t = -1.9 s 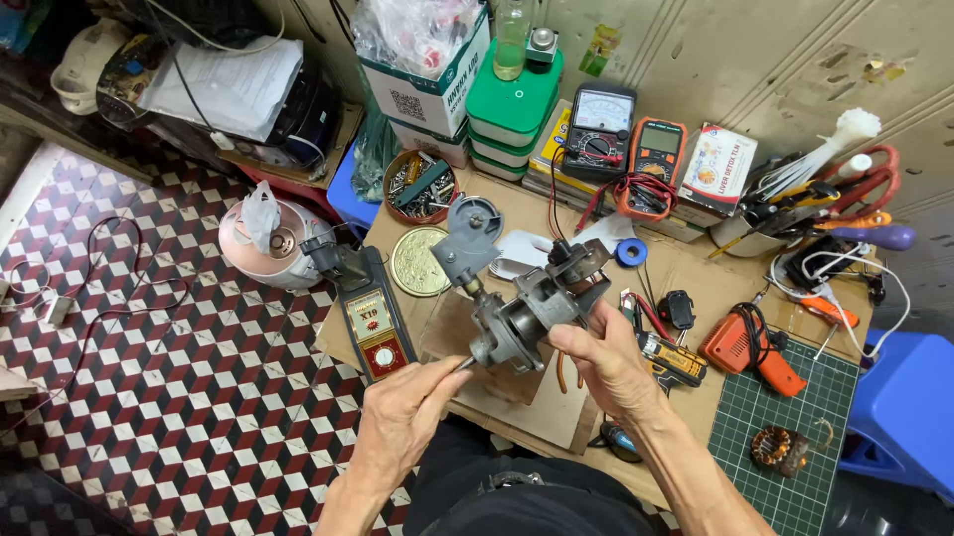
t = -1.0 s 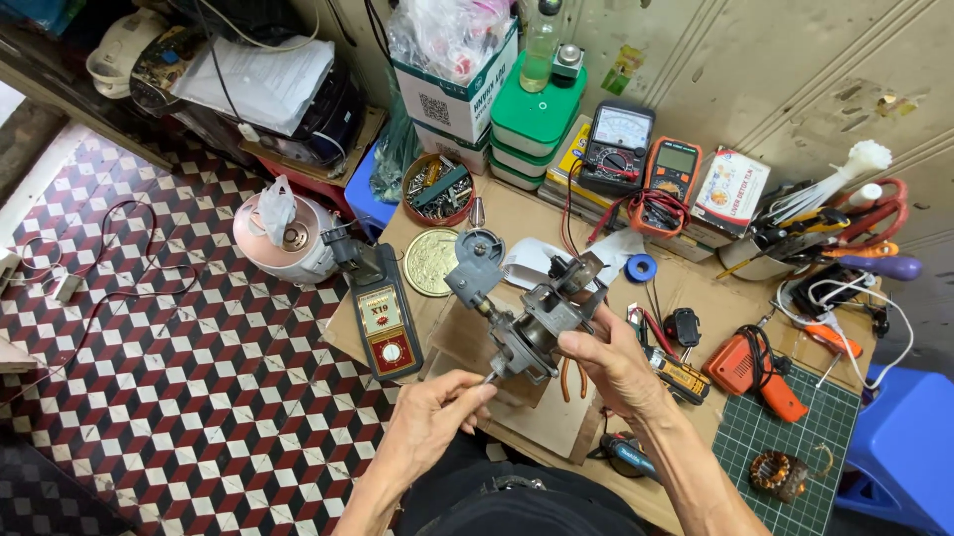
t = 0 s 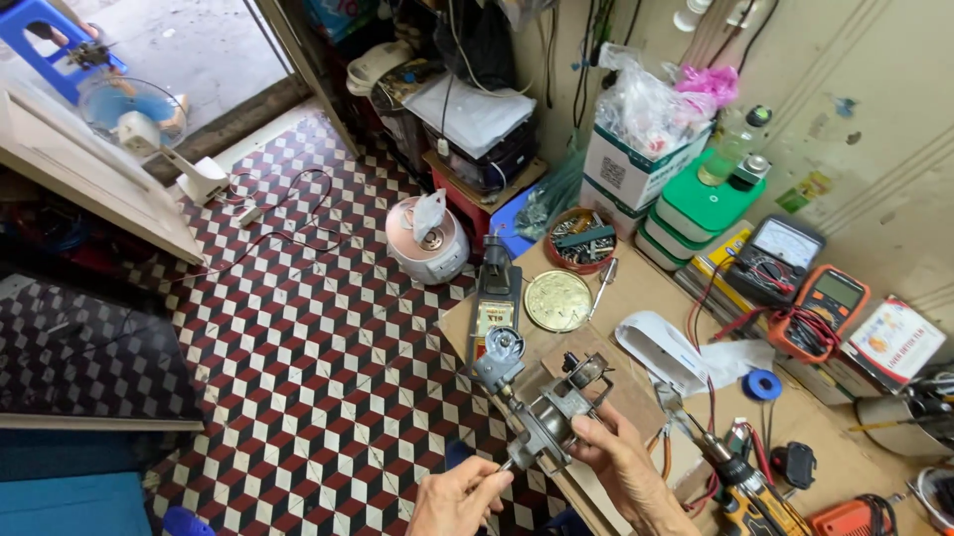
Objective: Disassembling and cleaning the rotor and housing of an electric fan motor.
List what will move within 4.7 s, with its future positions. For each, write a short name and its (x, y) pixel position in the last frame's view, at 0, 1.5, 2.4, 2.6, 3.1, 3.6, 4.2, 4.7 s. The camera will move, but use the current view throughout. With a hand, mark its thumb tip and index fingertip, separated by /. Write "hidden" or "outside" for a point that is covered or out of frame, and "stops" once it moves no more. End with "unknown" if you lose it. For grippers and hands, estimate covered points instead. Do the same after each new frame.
fan motor with grey mounting bracket: (555, 412) (414, 181) (485, 94) stops
left hand: (504, 475)/(503, 479) (400, 186)/(419, 196) (492, 102)/(484, 111) (496, 98)/(486, 109) (472, 118)/(463, 110) (481, 257)/(510, 245) (497, 277)/(518, 258) (494, 284)/(522, 263)
right hand: (582, 418)/(568, 395) (418, 188)/(445, 193) (458, 130)/(490, 152) (453, 123)/(480, 143) (452, 157)/(459, 169) (470, 290)/(483, 309) (469, 358)/(520, 361) (470, 356)/(518, 360)

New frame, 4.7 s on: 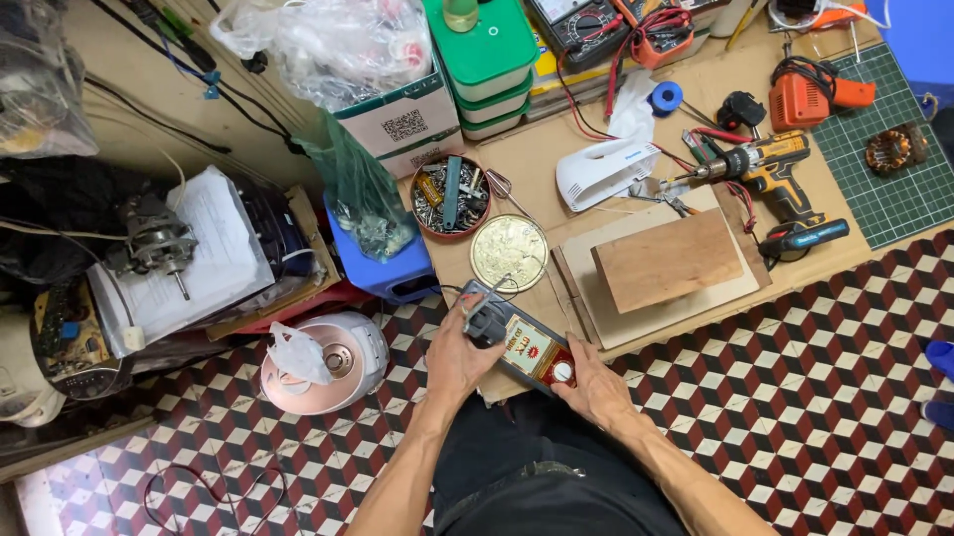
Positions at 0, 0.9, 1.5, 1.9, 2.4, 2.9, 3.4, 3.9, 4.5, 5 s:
dark grey X19 fan control panel: (519, 339) (433, 323) (499, 355) (509, 328) (517, 319) stops
left hand: (505, 341)/(481, 293) (509, 363)/(512, 291) (489, 348)/(458, 301) (497, 309)/(480, 284) unknown
right hand: (555, 388)/(574, 333) (542, 316)/(525, 309) (536, 360)/(551, 334) (517, 394)/(556, 370) outside outside outside outside outside outside

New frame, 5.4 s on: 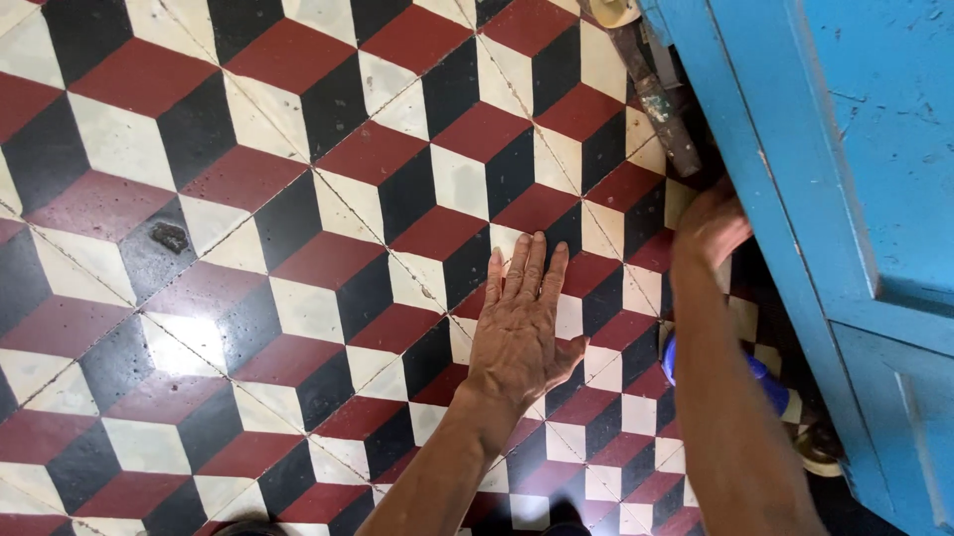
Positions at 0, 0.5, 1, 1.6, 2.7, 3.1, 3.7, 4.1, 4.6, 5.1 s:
open-frame metal fan motor: hidden (695, 269) (604, 307) (595, 300) hidden hidden hidden hidden hidden hidden
left hand: (589, 339)/(558, 242) (575, 358)/(559, 271) (546, 329)/(544, 289) (591, 274)/(573, 270) unknown
right hand: (725, 179)/(745, 172) (647, 302)/(699, 296) (627, 384)/(616, 362) (682, 331)/(645, 313) unknown

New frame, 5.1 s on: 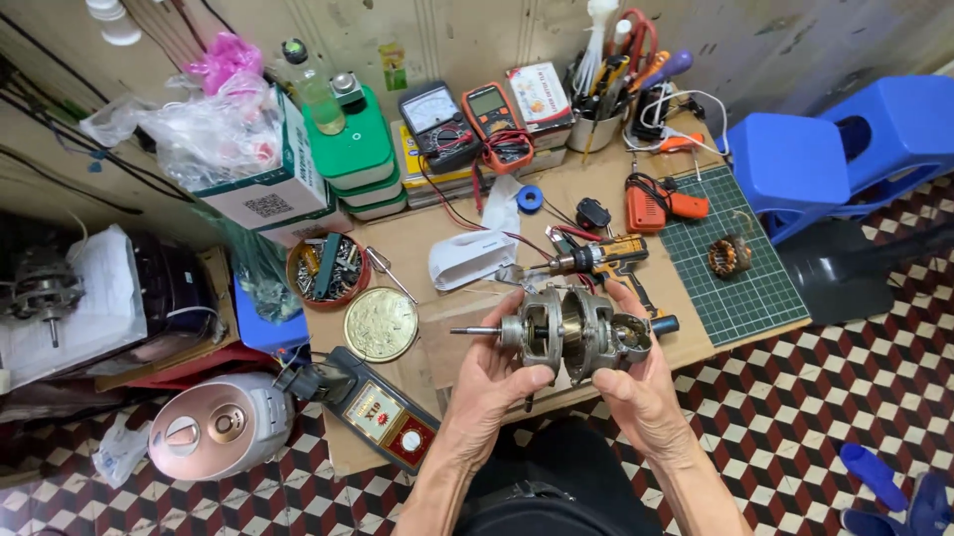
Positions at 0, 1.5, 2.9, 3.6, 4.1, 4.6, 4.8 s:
open-frame metal fan motor: (569, 331) (518, 277) (507, 284) (502, 299) (494, 281) (449, 296) (459, 300)
left hand: (549, 376)/(519, 296) (517, 317)/(466, 264) (429, 290)/(434, 295) (422, 294)/(447, 287) (441, 274)/(473, 273) (407, 264)/(453, 267) (407, 265)/(469, 266)
right hand: (601, 380)/(608, 288) (564, 276)/(534, 259) (536, 308)/(557, 245) (518, 333)/(560, 248) (495, 287)/(534, 239) (609, 300)/(628, 273) (643, 300)/(665, 280)

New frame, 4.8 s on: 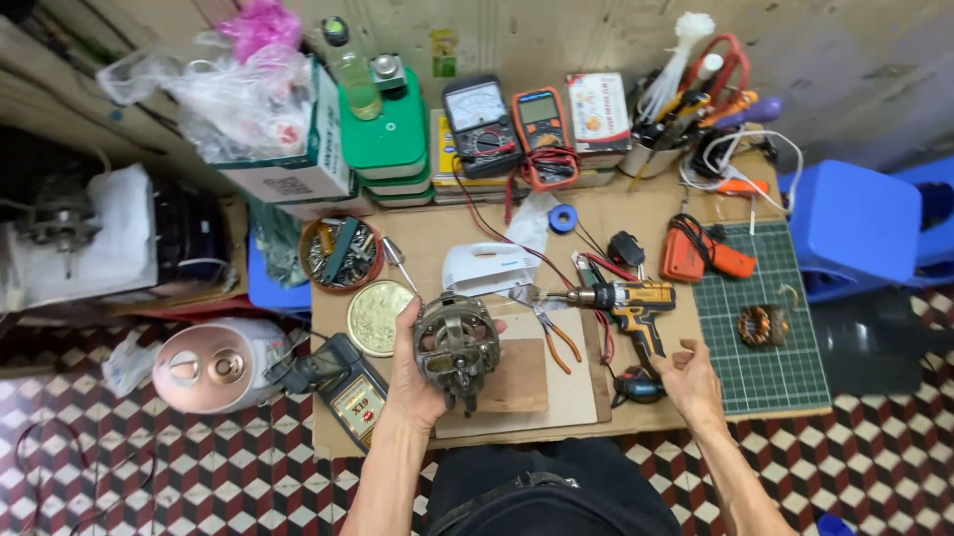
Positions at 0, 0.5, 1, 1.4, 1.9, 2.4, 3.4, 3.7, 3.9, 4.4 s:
open-frame metal fan motor: (455, 342) (473, 371) (435, 356) (421, 356) (410, 360) (410, 358) (413, 358) (417, 353) (417, 352) (427, 347)
yellow and black cordless drill: (638, 311) (640, 310) (803, 338) (701, 329) (667, 313) (666, 312) (636, 323) stops
left hand: (408, 297)/(473, 306) (408, 347)/(486, 331) (381, 338)/(455, 322) (359, 339)/(432, 320) (350, 352)/(419, 328) (347, 347)/(407, 328) (347, 349)/(400, 327) (350, 345)/(398, 324) (350, 343)/(398, 323) (363, 345)/(400, 319)
right hand: (653, 357)/(681, 339) (632, 346)/(637, 336) (764, 376)/(743, 330) (673, 368)/(656, 314) (640, 347)/(635, 309) (645, 346)/(640, 302) (621, 359)/(619, 327) (622, 355)/(620, 324) (621, 355)/(619, 324) (618, 359)/(616, 331)

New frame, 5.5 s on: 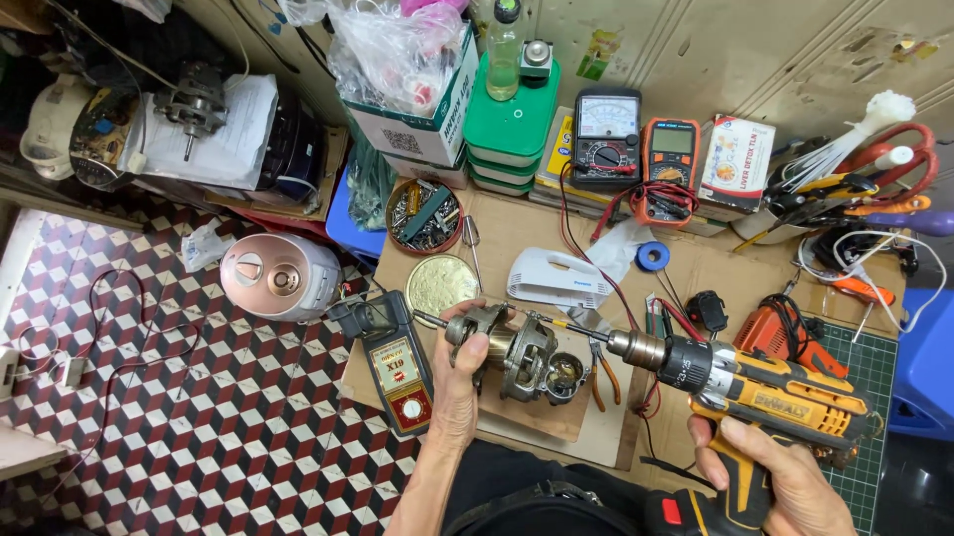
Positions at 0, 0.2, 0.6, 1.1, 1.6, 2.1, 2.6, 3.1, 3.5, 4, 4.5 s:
open-frame metal fan motor: (514, 353) (513, 384) (487, 390) (426, 333) (431, 311) (446, 326) (441, 325) (419, 319) (366, 344) (417, 342) (459, 334)
yellow and black cordless drill: (760, 405) (752, 418) (689, 404) (605, 329) (776, 430) (716, 397) (397, 459) stops
left hand: (480, 339)/(480, 304) (482, 375)/(479, 343) (455, 383)/(443, 356) (405, 329)/(389, 306) (396, 299)/(399, 290) (411, 314)/(409, 288) (421, 317)/(399, 288) (393, 310)/(380, 292) (323, 343)/(324, 325) (363, 331)/(382, 318) (398, 314)/(441, 311)
right hand: (727, 425)/(713, 398) (719, 435)/(701, 419) (668, 406)/(649, 399) (613, 343)/(594, 345) (756, 431)/(740, 421) (705, 411)/(706, 415) (472, 300)/(469, 290) (445, 295)/(450, 288) (464, 279)/(472, 277) (436, 397)/(424, 290) (471, 381)/(468, 295)

